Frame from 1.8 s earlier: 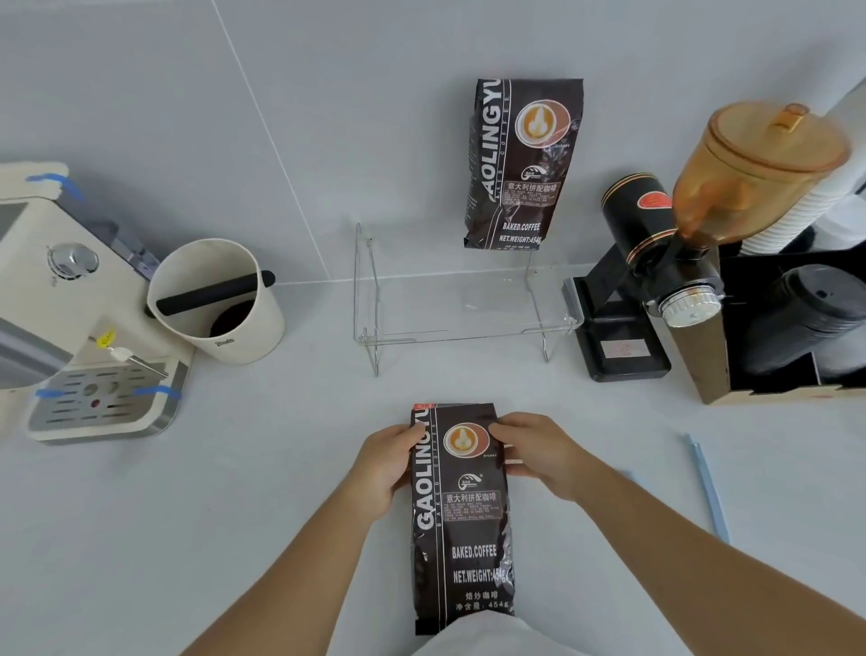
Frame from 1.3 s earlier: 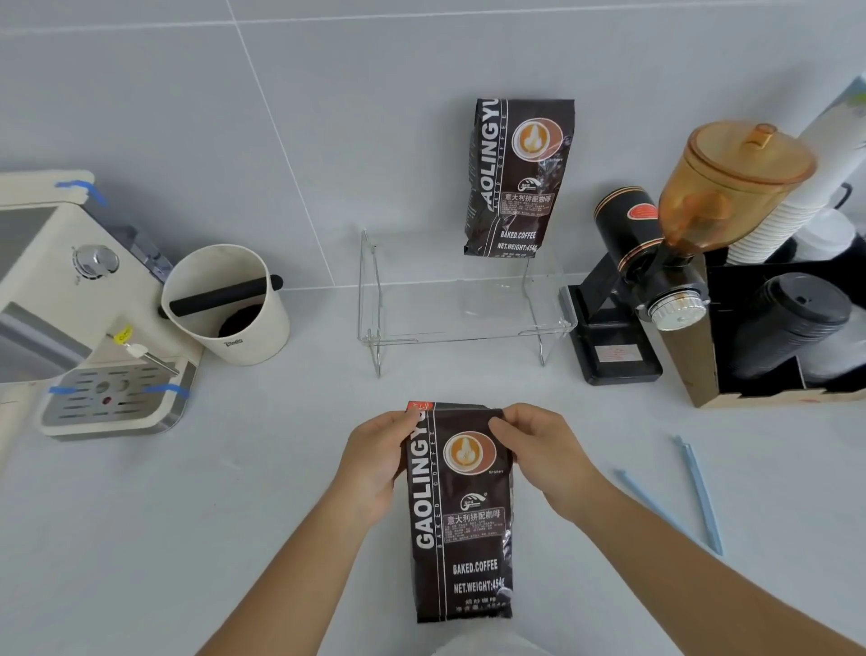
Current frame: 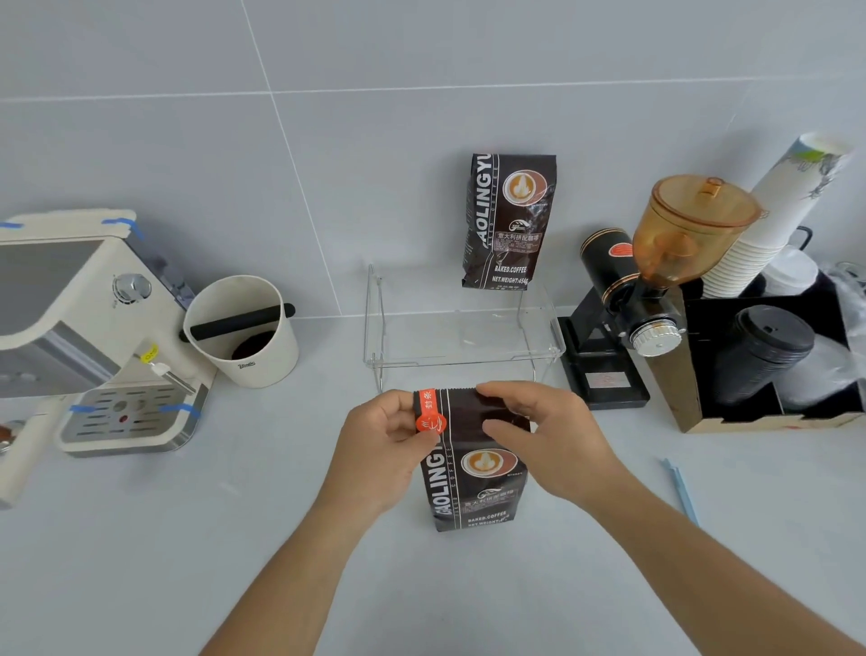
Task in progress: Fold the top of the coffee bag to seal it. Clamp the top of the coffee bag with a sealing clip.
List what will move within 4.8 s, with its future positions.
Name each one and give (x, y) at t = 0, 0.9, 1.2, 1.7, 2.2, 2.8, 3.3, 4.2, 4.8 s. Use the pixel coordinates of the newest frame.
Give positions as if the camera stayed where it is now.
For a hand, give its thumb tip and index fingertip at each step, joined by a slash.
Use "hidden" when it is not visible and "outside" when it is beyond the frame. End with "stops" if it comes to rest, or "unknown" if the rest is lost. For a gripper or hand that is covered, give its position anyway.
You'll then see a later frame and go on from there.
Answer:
dark brown coffee bag: (471, 463) (473, 471) (474, 472) (474, 481) (474, 487) (481, 487) (482, 483) (482, 481) (481, 475)
light blue sealing clip: (682, 492) (682, 492) (682, 492) (682, 492) (682, 492) (682, 492) (682, 492) (671, 510) (617, 440)
left hand: (432, 434)/(436, 411) (435, 421)/(441, 425) (442, 437)/(448, 424) (447, 450)/(447, 425) (443, 447)/(446, 447) (436, 451)/(452, 446) (431, 451)/(442, 450) (432, 449)/(448, 439) (430, 439)/(446, 425)
right hand: (487, 422)/(475, 385) (483, 419)/(481, 422) (486, 417)/(479, 413) (476, 450)/(471, 436) (492, 454)/(489, 452) (523, 451)/(514, 446) (662, 517)/(659, 513) (672, 547)/(670, 546) (603, 476)/(604, 471)

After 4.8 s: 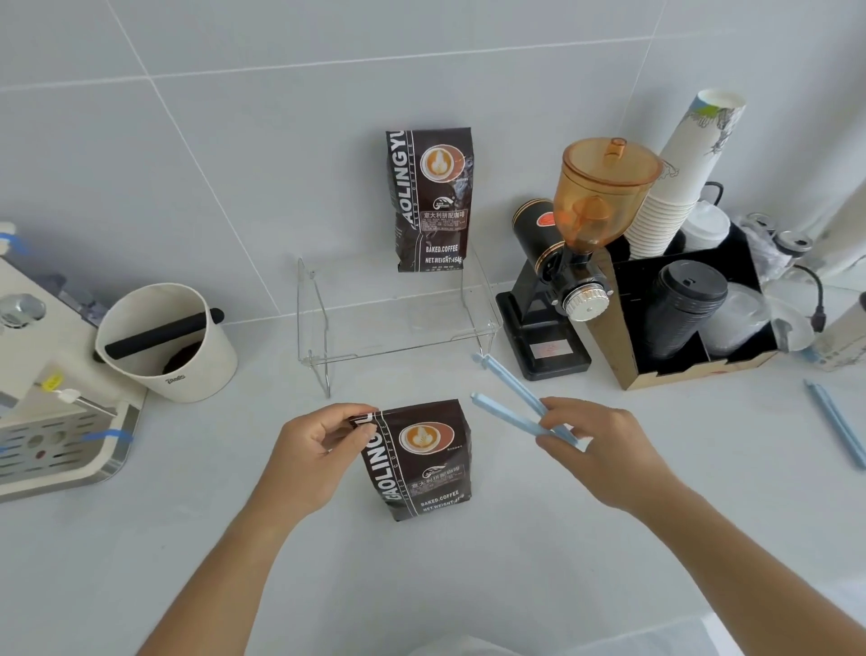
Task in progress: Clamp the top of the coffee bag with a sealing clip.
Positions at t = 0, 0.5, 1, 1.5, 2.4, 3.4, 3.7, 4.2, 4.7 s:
dark brown coffee bag: (421, 459) (419, 460) (417, 465) (416, 468) stops
light blue sealing clip: (525, 406) (410, 422) (358, 439) (361, 437) (338, 444) (328, 455) (336, 459) stops
left hand: (368, 430)/(381, 413) (362, 425)/(364, 397) (362, 432)/(366, 394) (370, 443)/(360, 409) (352, 447)/(364, 429) (352, 455)/(354, 445) (356, 452)/(342, 453) (352, 443)/(349, 444) (374, 433)/(377, 432)
right hand: (542, 442)/(542, 438) (484, 423)/(477, 414) (452, 421)/(454, 410) (429, 428)/(430, 406) (449, 425)/(437, 404) (446, 437)/(441, 419) (445, 438)/(441, 420) (442, 438)/(440, 417) (439, 430)/(439, 421)

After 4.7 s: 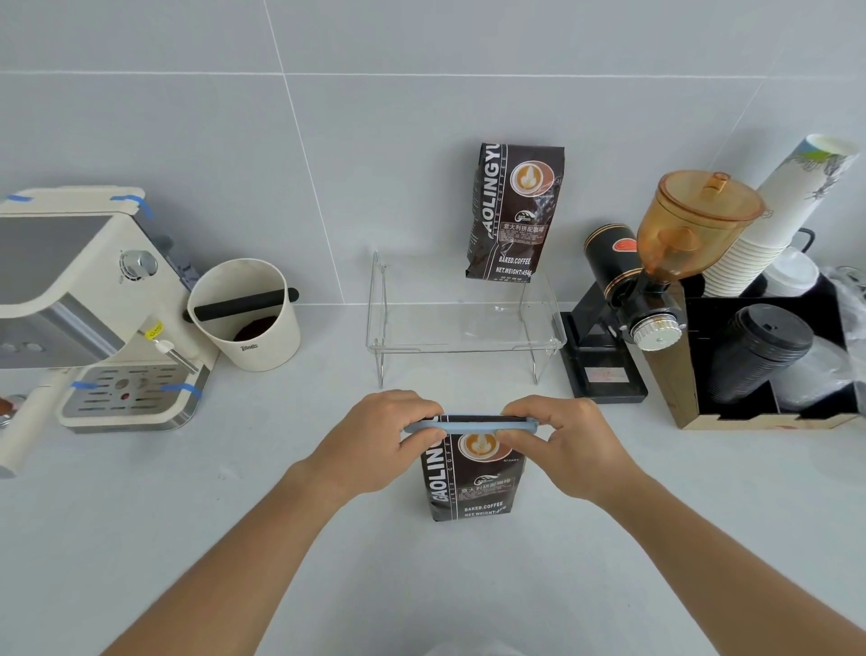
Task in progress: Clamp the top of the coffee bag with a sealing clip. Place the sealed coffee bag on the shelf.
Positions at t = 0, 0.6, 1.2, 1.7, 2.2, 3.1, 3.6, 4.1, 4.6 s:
dark brown coffee bag: (472, 469) (472, 464) (473, 454) (459, 370) (435, 241) (416, 210) (416, 212) (414, 202) (414, 204)
light blue sealing clip: (470, 426) (468, 421) (467, 402) (448, 294) (421, 147) (407, 144) (407, 152) (405, 143) (405, 144)
left hand: (441, 424)/(441, 424) (432, 485)/(433, 435) (443, 494)/(449, 453) (425, 418)/(430, 383) (405, 291)/(408, 254) (393, 242)/(397, 220) (404, 247)/(399, 218) (404, 241)/(397, 212) (383, 238)/(374, 230)
right hand: (501, 433)/(502, 424) (507, 486)/(493, 430) (502, 497)/(493, 443) (487, 410)/(487, 360) (465, 284)/(465, 235) (446, 232)/(437, 194) (442, 236)/(436, 199) (447, 227)/(431, 199) (450, 232)/(431, 229)

